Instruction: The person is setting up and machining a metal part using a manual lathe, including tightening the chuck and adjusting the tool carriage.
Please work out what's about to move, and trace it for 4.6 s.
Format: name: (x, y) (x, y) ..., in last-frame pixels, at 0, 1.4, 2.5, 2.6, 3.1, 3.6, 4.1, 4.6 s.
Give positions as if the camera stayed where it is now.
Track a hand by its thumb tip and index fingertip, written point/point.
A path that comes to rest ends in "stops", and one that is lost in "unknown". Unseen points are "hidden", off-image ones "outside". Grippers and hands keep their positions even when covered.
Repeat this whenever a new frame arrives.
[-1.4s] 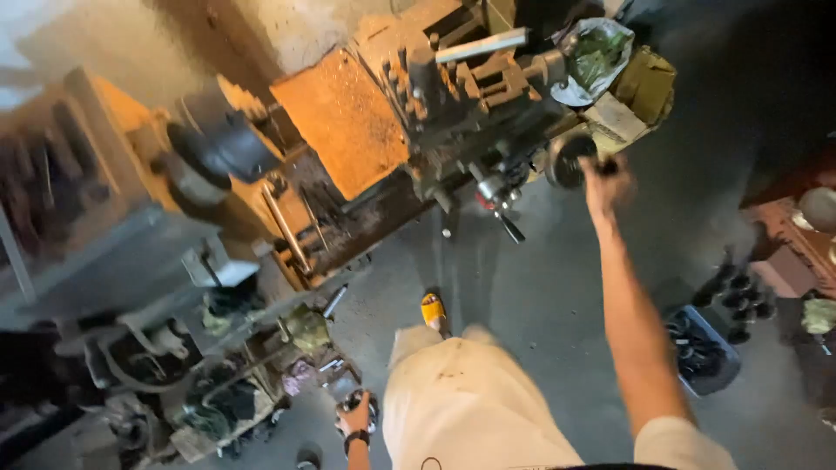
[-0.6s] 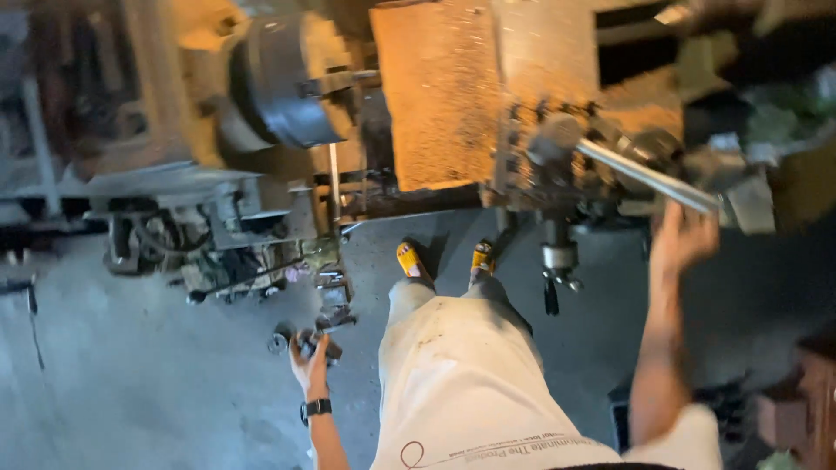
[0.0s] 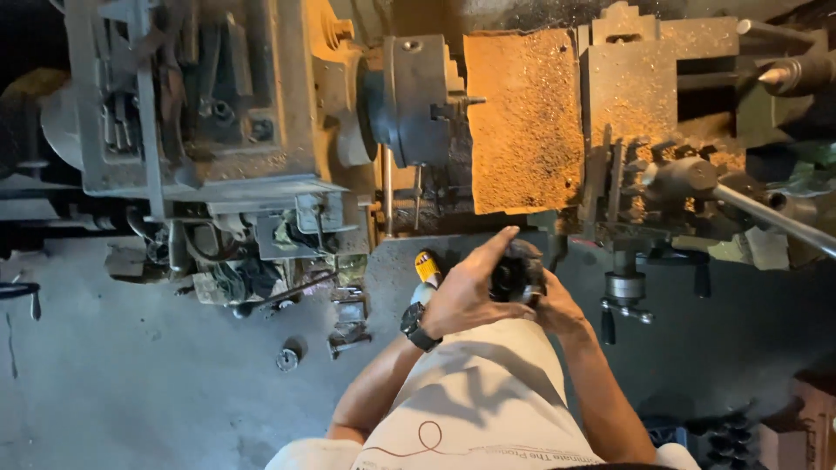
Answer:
round dark metal workpiece: (517, 274) (516, 161) (477, 93) (476, 95) stops
round steel lathe chuck: (415, 101) (422, 91) (422, 78) (421, 79) (418, 87) stops
flat metal washer: (222, 114) (222, 114) (222, 114) (222, 114) hidden hidden hidden (520, 93)
left hand: (531, 318)/(518, 228) (390, 58)/(390, 75) (390, 43)/(388, 22) (389, 42)/(388, 23) (402, 60)/(390, 40) (417, 52)/(409, 34) (400, 56)/(398, 32) (382, 51)/(382, 34)
right hand: (507, 299)/(504, 265) (516, 172)/(526, 137) (482, 117)/(482, 71) (481, 120)/(483, 72) (494, 37)/(508, 4) (236, 132)/(240, 112) (227, 128)/(217, 124) (525, 81)/(528, 80)

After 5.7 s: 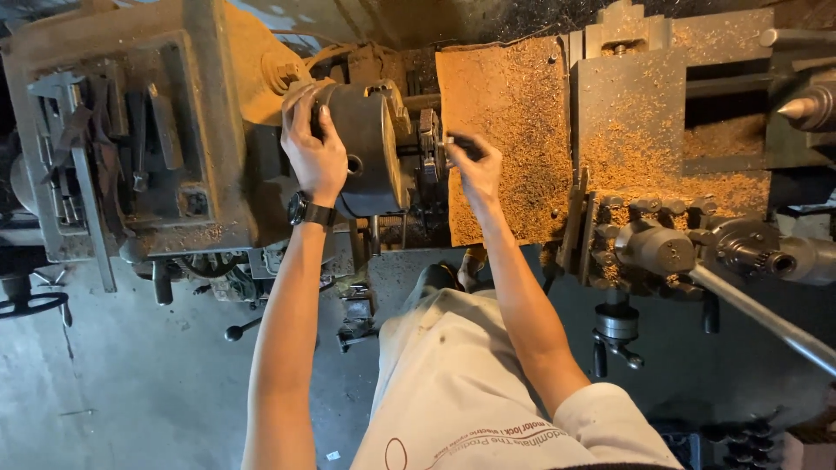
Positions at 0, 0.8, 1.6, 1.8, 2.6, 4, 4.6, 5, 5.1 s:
round dark metal workpiece: (430, 146) (430, 146) (430, 146) (430, 146) (430, 146) (447, 140) stops
flat metal washer: (447, 149) (440, 147) (444, 149) (443, 147) (480, 141) hidden hidden hidden hidden
left hand: (319, 104)/(320, 88) (319, 108)/(322, 93) (320, 109)/(328, 96) (321, 109)/(326, 97) (449, 154)/(428, 112) (462, 174)/(434, 107) (446, 187)/(432, 108) (454, 182)/(433, 108) (454, 181)/(434, 107)
right hand: (448, 148)/(450, 133) (447, 151)/(456, 133) (443, 153)/(441, 136) (443, 151)/(442, 140) (467, 145)/(466, 134) (442, 148)/(443, 150) (441, 149)/(442, 140) stops

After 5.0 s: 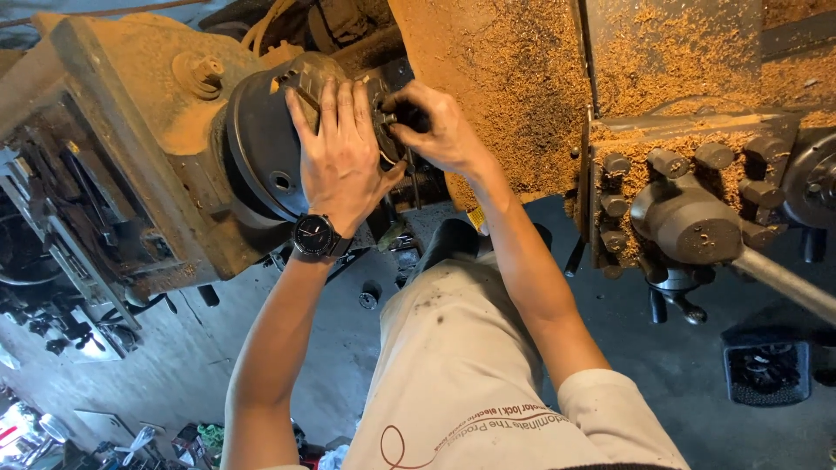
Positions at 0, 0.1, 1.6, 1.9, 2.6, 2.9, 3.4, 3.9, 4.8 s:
round steel lathe chuck: (285, 138) (285, 138) (285, 138) (285, 138) (282, 165) (289, 143) (289, 143) (289, 155) (300, 140)
flat metal washer: hidden hidden hidden (391, 119) (446, 95) (147, 228) (134, 235) stops
small metal nut: (389, 119) (390, 115) (392, 117) (386, 121) hidden hidden hidden (440, 146) (428, 104)
left hand: (413, 161)/(355, 81) (413, 160)/(355, 80) (407, 161)/(360, 77) (432, 214)/(413, 193) (316, 209)/(292, 200) (292, 192)/(266, 166) (324, 180)/(322, 170) (305, 184)/(276, 150) (309, 181)/(279, 144)
right hand: (392, 123)/(388, 108) (389, 120)/(389, 113) (393, 130)/(389, 102) (380, 129)/(383, 111) (428, 87)/(432, 76) (146, 244)/(123, 226) (69, 215)/(94, 234) (450, 150)/(449, 135) (421, 118)/(424, 97)

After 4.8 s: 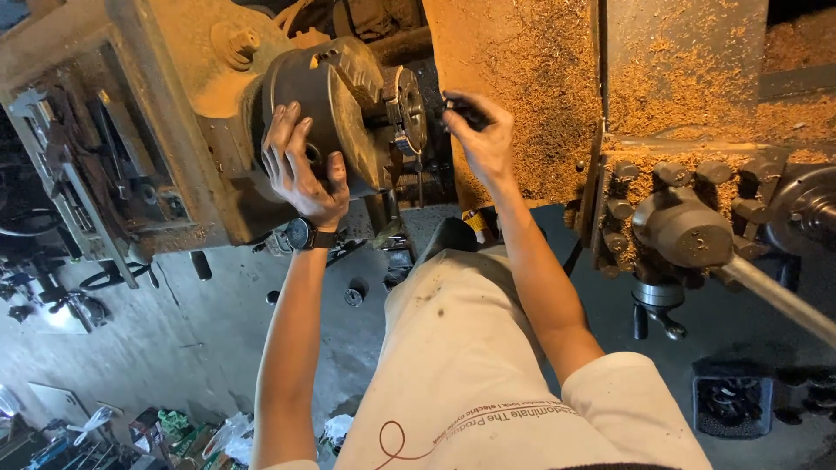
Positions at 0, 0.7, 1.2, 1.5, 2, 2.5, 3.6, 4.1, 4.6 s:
small metal nut: (449, 104) (417, 110) (417, 105) (418, 108) (426, 115) (438, 97) (431, 110) (427, 119) (430, 105)
left hand: (337, 158)/(312, 120) (335, 156)/(312, 119) (327, 153)/(307, 120) (322, 158)/(304, 126) (331, 151)/(308, 124) (330, 155)/(305, 129) (328, 154)/(308, 126) (436, 157)/(394, 67) (435, 150)/(394, 72)
right hand: (442, 117)/(447, 97) (417, 125)/(415, 106) (416, 111)/(413, 96) (414, 115)/(411, 99) (419, 120)/(419, 109) (434, 97)/(435, 112) (420, 115)/(431, 108) (413, 122)/(412, 103) (423, 107)/(423, 103)

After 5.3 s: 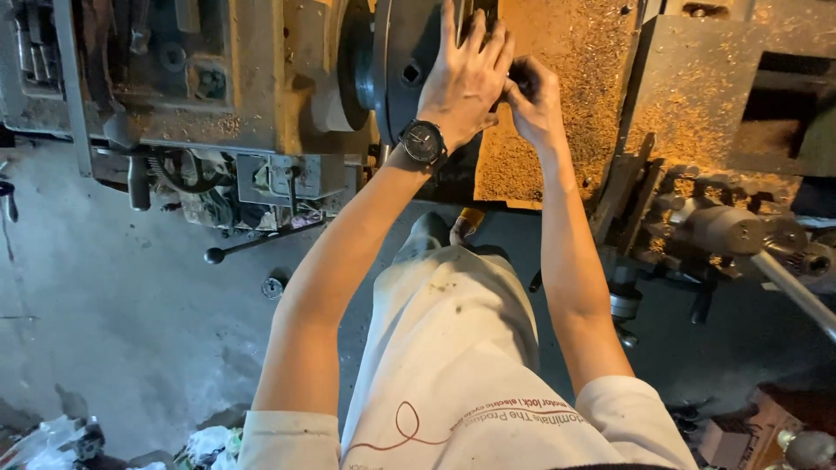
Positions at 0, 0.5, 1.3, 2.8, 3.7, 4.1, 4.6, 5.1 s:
left hand: (498, 120)/(512, 26) (501, 113)/(512, 28) (502, 125)/(515, 35) (502, 123)/(514, 33) (487, 80)/(501, 31) (508, 71)/(503, 34) (445, 93)/(433, 49) (104, 35)/(75, 19)
right hand: (499, 76)/(499, 75) (430, 214)/(432, 207) (467, 256)/(464, 260) (508, 92)/(503, 66) (454, 227)/(435, 218) (440, 214)/(443, 210) (487, 237)/(489, 222) (478, 217)/(479, 214)

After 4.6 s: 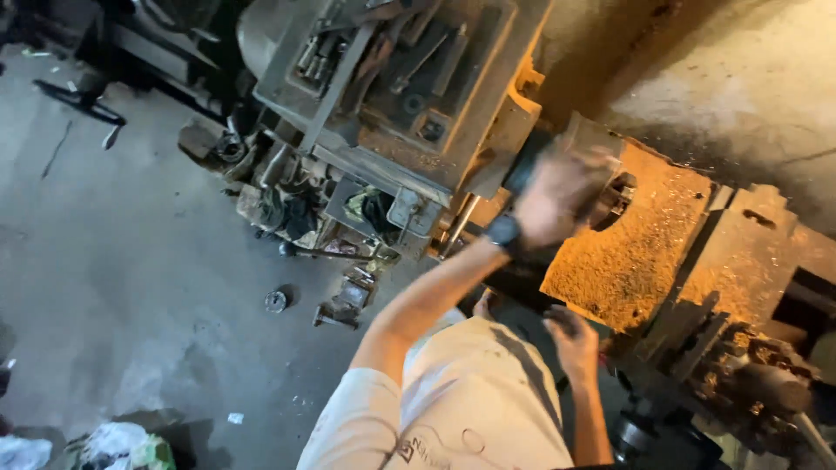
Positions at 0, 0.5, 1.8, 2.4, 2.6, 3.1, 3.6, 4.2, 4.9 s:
small metal nut: hidden hidden (559, 309) (559, 311) (556, 309) (558, 308) (600, 306) (611, 314) (606, 306)
left hand: (602, 195)/(606, 164) (417, 70)/(409, 55) (418, 129)/(420, 126) (412, 120)/(409, 117) (409, 127)/(414, 124) (417, 127)/(416, 126) (572, 286)/(582, 285) (565, 284)/(568, 282) (575, 292)/(578, 293)
right hand: (546, 322)/(550, 311) (559, 300)/(559, 298) (555, 318)/(561, 305) (553, 321)/(560, 305) (552, 318)/(558, 304) (553, 316)/(559, 304) (567, 289)/(571, 288) (588, 295)/(587, 294) (580, 296)/(580, 295)

